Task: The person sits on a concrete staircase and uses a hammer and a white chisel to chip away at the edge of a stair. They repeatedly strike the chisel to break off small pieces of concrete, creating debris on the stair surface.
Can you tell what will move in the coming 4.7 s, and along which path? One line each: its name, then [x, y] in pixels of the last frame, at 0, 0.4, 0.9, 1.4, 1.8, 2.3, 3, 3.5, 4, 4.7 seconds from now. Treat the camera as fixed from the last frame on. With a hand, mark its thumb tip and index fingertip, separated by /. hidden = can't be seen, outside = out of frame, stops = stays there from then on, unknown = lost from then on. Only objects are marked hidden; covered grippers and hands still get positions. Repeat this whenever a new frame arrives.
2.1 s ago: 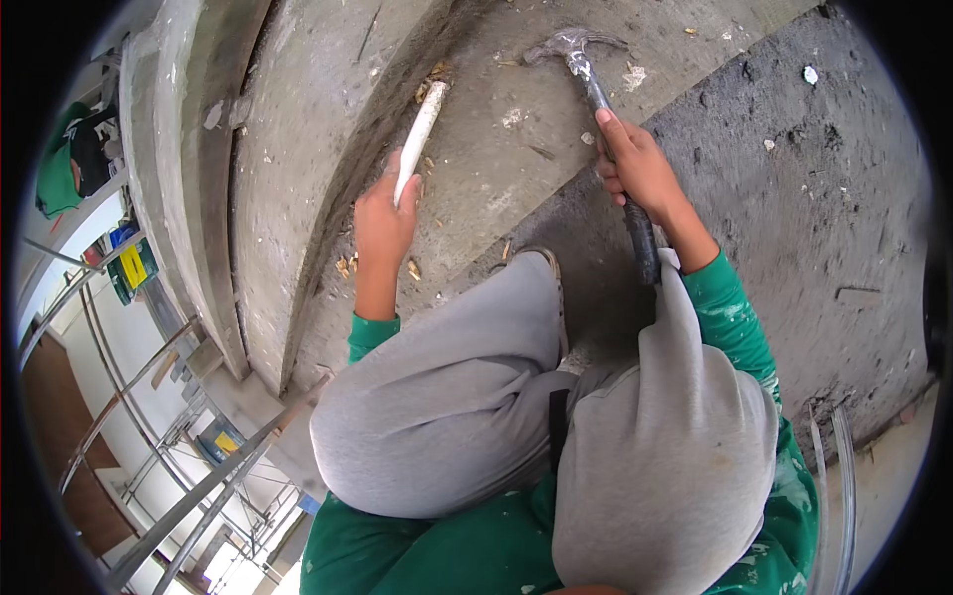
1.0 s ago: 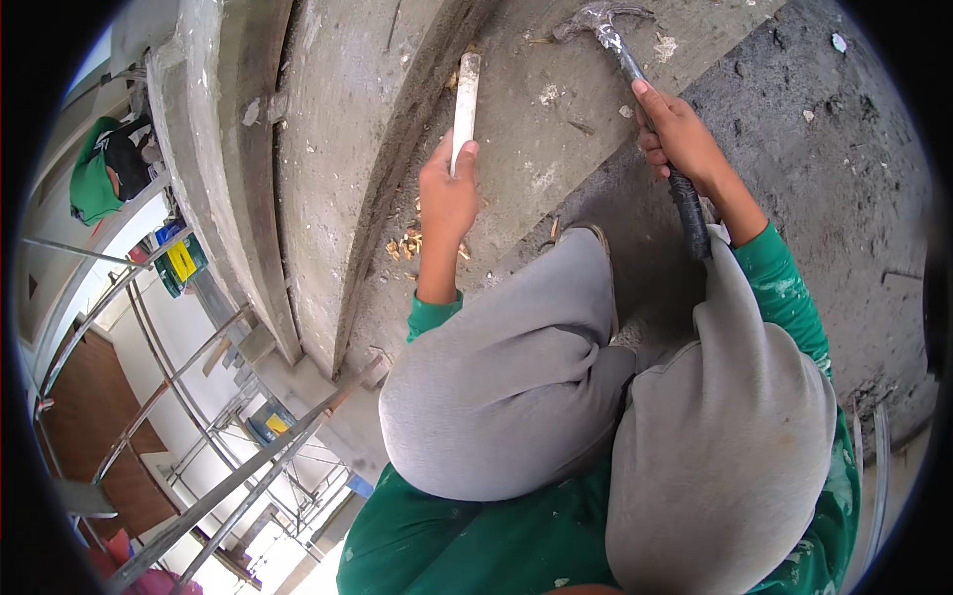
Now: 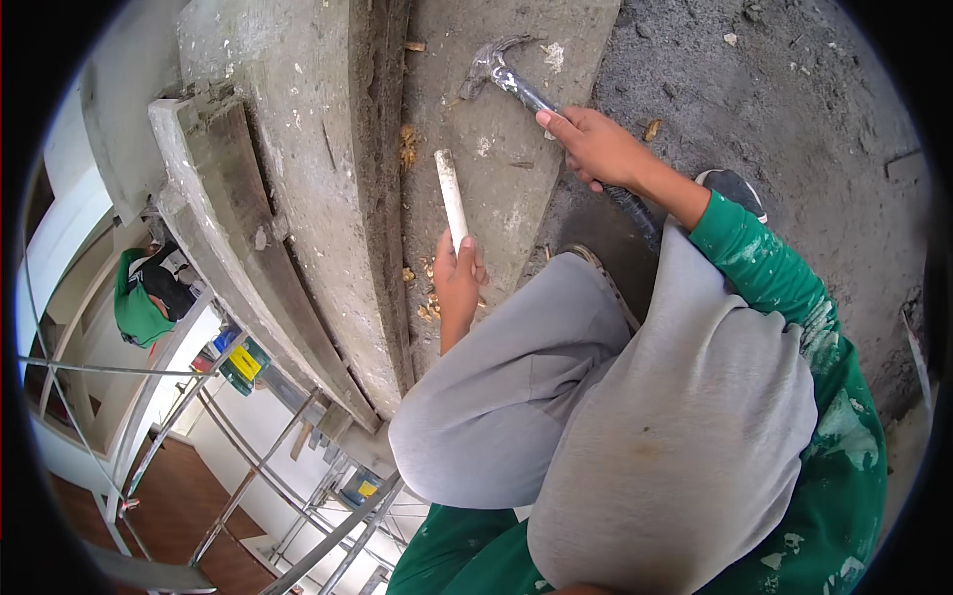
claw hammer with black taped handle: [554, 125] [548, 123] [541, 120] [556, 106] [553, 87] [501, 180] [479, 181] [479, 160] [505, 137] [476, 157]
white-handled chisel: [453, 205] [441, 183] [431, 199] [451, 178] [459, 169] [439, 201] [444, 190] stops
left hand: [470, 238]/[467, 226] [462, 214]/[450, 201] [449, 230]/[446, 223] [468, 206]/[475, 214] [472, 187]/[484, 195] [444, 216]/[460, 214] [448, 199]/[466, 200] [457, 189]/[470, 196] [432, 192]/[463, 197] [431, 188]/[462, 190]
right hand: [538, 117]/[560, 146] [533, 121]/[552, 148] [537, 123]/[552, 152] [552, 113]/[574, 135] [508, 85]/[570, 110] [491, 187]/[501, 203] [468, 187]/[485, 206] [464, 161]/[477, 184] [476, 136]/[495, 160] [463, 169]/[484, 186]

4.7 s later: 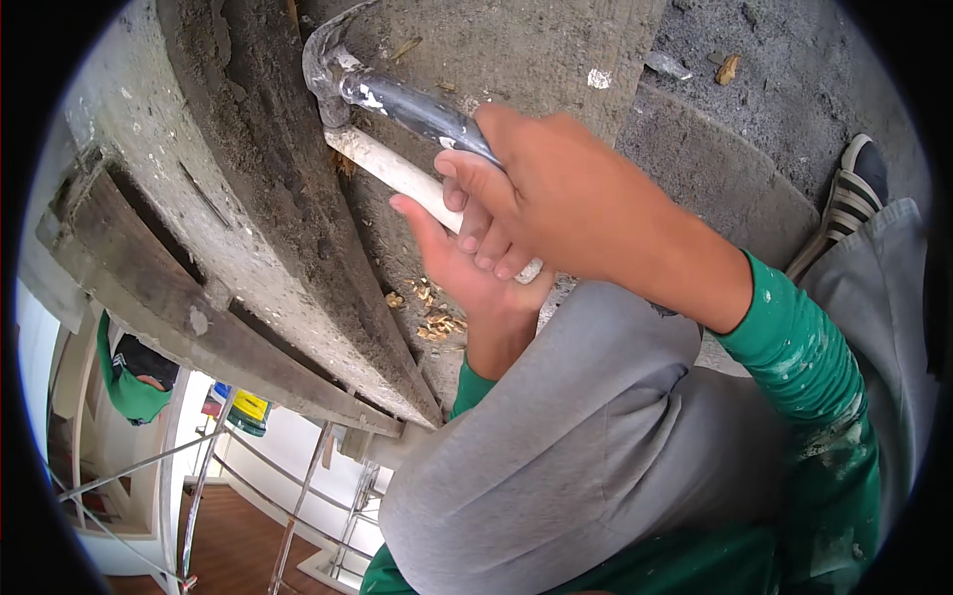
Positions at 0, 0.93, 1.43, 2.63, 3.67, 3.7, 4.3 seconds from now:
claw hammer with black taped handle: [465, 137] [532, 113] [538, 148] [496, 232] [462, 243] [467, 230] [476, 190]
white-handled chisel: [424, 193] [389, 214] [454, 201] [396, 222] [401, 239] [401, 229] [413, 228]
left hand: [394, 200]/[449, 199] [421, 242]/[439, 255] [468, 241]/[457, 257] [401, 246]/[433, 261] [402, 232]/[441, 249] [401, 232]/[440, 249] [395, 228]/[439, 238]
right hand: [446, 167]/[488, 185] [494, 121]/[539, 150] [511, 159]/[551, 179] [473, 262]/[494, 258] [453, 247]/[484, 232] [455, 245]/[488, 228] [463, 216]/[497, 206]

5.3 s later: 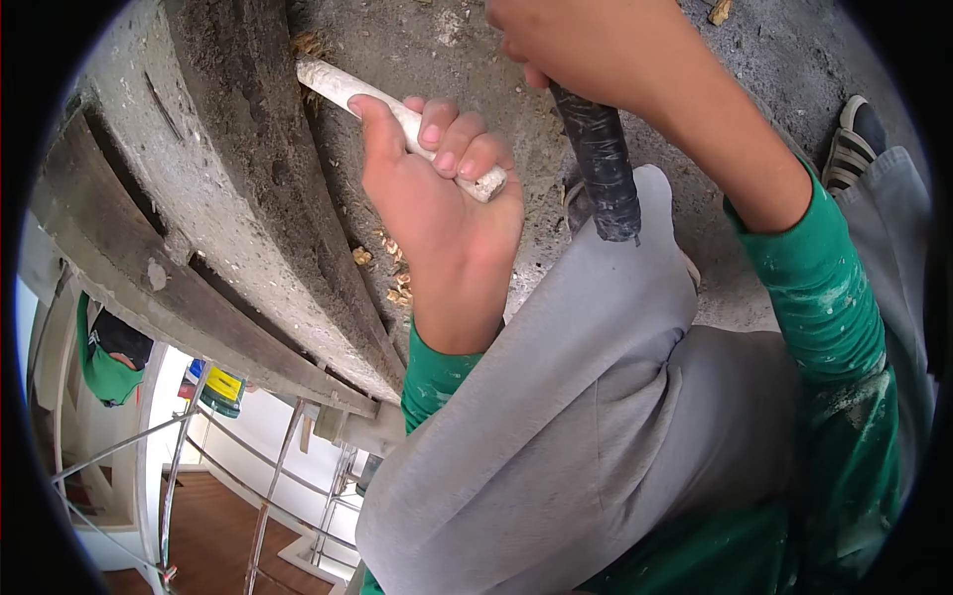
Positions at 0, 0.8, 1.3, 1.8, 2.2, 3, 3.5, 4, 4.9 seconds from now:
claw hammer with black taped handle: [578, 104] [615, 52] [650, 47] [665, 75] [663, 69] [566, 132] [510, 95] [359, 102] [483, 213]
white-handled chisel: [396, 122] [378, 153] [352, 178] [348, 177] [360, 183] [366, 180] [418, 246] [423, 253] [424, 279]
left hand: [348, 113]/[410, 114] [370, 140]/[412, 157] [379, 203]/[369, 220] [389, 209]/[382, 224] [394, 212]/[396, 228] [388, 201]/[393, 214] [438, 265]/[466, 259] [439, 273]/[470, 263] [439, 295]/[468, 277]
right hand: [406, 82]/[459, 91] outside/[517, 2] outside outside outside [430, 2]/[475, 43] [498, 138]/[524, 97] [382, 99]/[413, 55] [469, 230]/[516, 210]

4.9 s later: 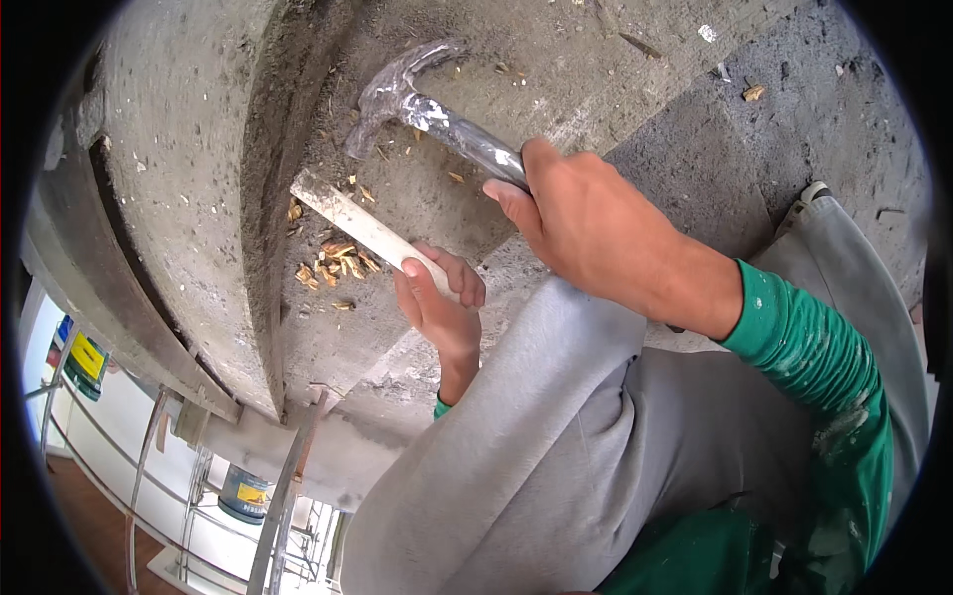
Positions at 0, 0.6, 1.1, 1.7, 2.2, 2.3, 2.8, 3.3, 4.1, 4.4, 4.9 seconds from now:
claw hammer with black taped handle: [514, 170] [475, 19] [438, 40] [625, 83] [840, 171] [840, 176] [827, 160] [780, 121] [557, 72] [549, 77] [570, 63]
white-handled chisel: [380, 241] [394, 220] [400, 210] [407, 172] [444, 75] [412, 138] [376, 73] [390, 78] [386, 66] [407, 48] [433, 40]
left hand: [397, 263]/[432, 251] [391, 236]/[432, 222] [392, 220]/[433, 212] [452, 201]/[467, 204] [452, 116]/[455, 127] [413, 189]/[438, 191] [363, 117]/[407, 116] [398, 113]/[416, 118] [383, 106]/[407, 115] [399, 87]/[429, 90] [440, 72]/[455, 80]
right hand: [498, 181]/[546, 179] [480, 52]/[518, 31] [469, 49]/[485, 23] [622, 103]/[642, 88] [774, 45]/[782, 67] [775, 46]/[780, 76] [768, 46]/[770, 66] [735, 35]/[739, 57] [532, 100]/[553, 88] [528, 103]/[538, 116] [557, 63]/[536, 107]

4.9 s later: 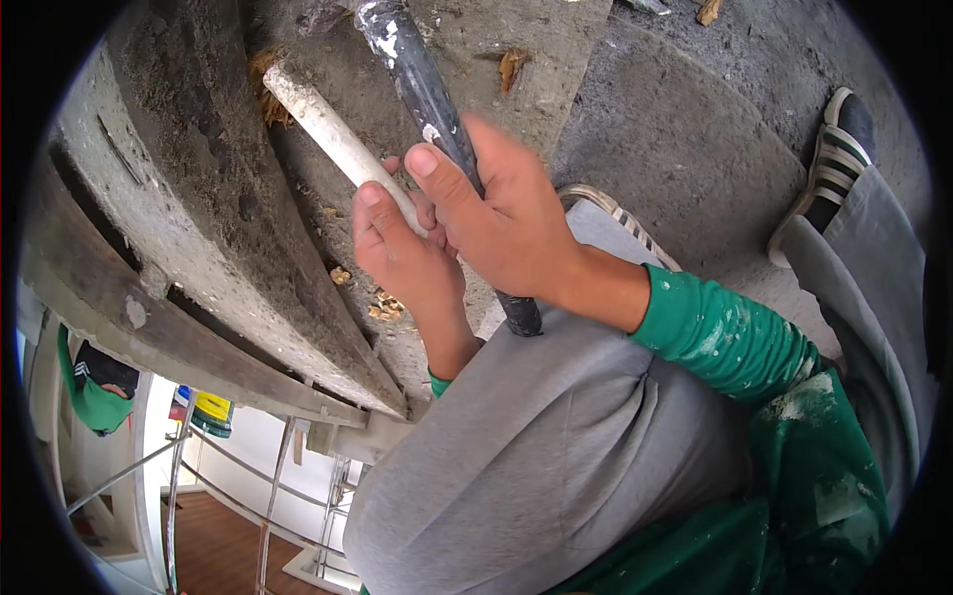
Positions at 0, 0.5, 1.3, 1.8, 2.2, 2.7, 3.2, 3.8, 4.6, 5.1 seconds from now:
claw hammer with black taped handle: [444, 134] [423, 127] [441, 104] [450, 65] [461, 99] [438, 88] [440, 128] [535, 24] [550, 33] [540, 70]
white-handled chisel: [350, 155] [354, 159] [348, 163] [351, 152] [349, 153] [336, 162] [329, 170] [329, 159] [336, 169] [341, 161]
left hand: [361, 189]/[392, 166] [354, 187]/[390, 161] [334, 189]/[382, 161] [334, 173]/[388, 153] [318, 173]/[374, 155] [323, 184]/[377, 168] [323, 194]/[380, 183] [319, 174]/[374, 172] [314, 163]/[366, 173] [362, 158]/[387, 164]
right hand: [415, 161]/[441, 185] [413, 140]/[427, 169] [409, 97]/[435, 156] [403, 37]/[439, 120] [400, 95]/[456, 169] [406, 88]/[461, 131] [408, 109]/[449, 184] outside/[528, 90] [503, 0]/[536, 79] outside

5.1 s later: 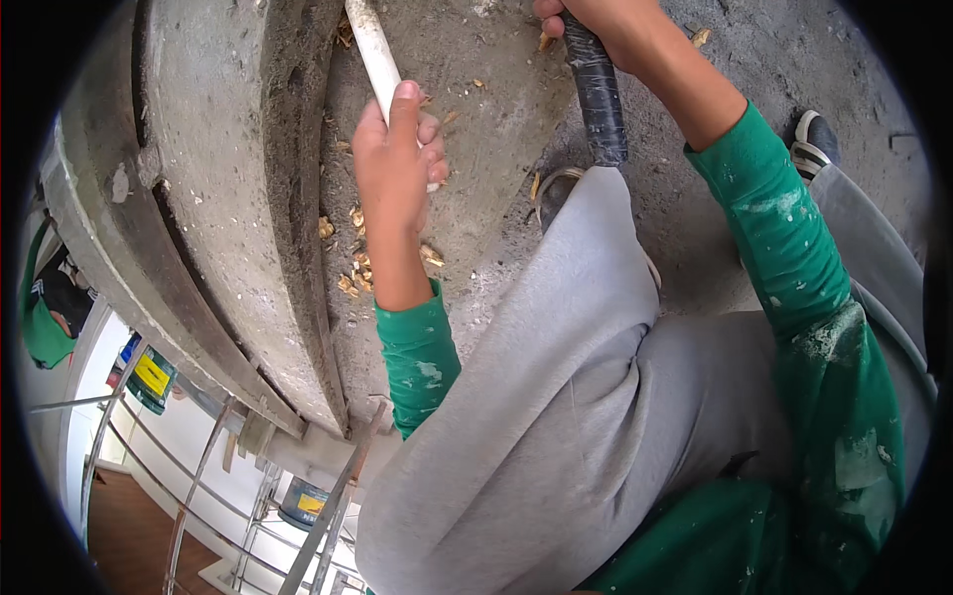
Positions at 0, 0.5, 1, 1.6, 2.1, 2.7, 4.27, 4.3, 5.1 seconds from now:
claw hammer with black taped handle: [581, 37] [621, 32] [619, 70] [571, 43] [514, 42] [497, 24] [563, 25] [565, 23] [561, 11]
white-handled chisel: [387, 82] [370, 86] [375, 135] [393, 85] [413, 76] [419, 63] [379, 96] [376, 92] [384, 88]
left hand: [409, 81]/[423, 101] [386, 123]/[398, 139] [391, 179]/[371, 187] [399, 96]/[422, 92] [407, 82]/[441, 75] [426, 56]/[452, 62] [391, 114]/[406, 135] [386, 112]/[406, 134] [408, 124]/[416, 150]
right hand: outside outside/[597, 24] outside/[593, 29] outside/[546, 19] [488, 39]/[510, 70] [467, 20]/[498, 62] outside/[543, 43] outside/[546, 40] outside/[523, 7]

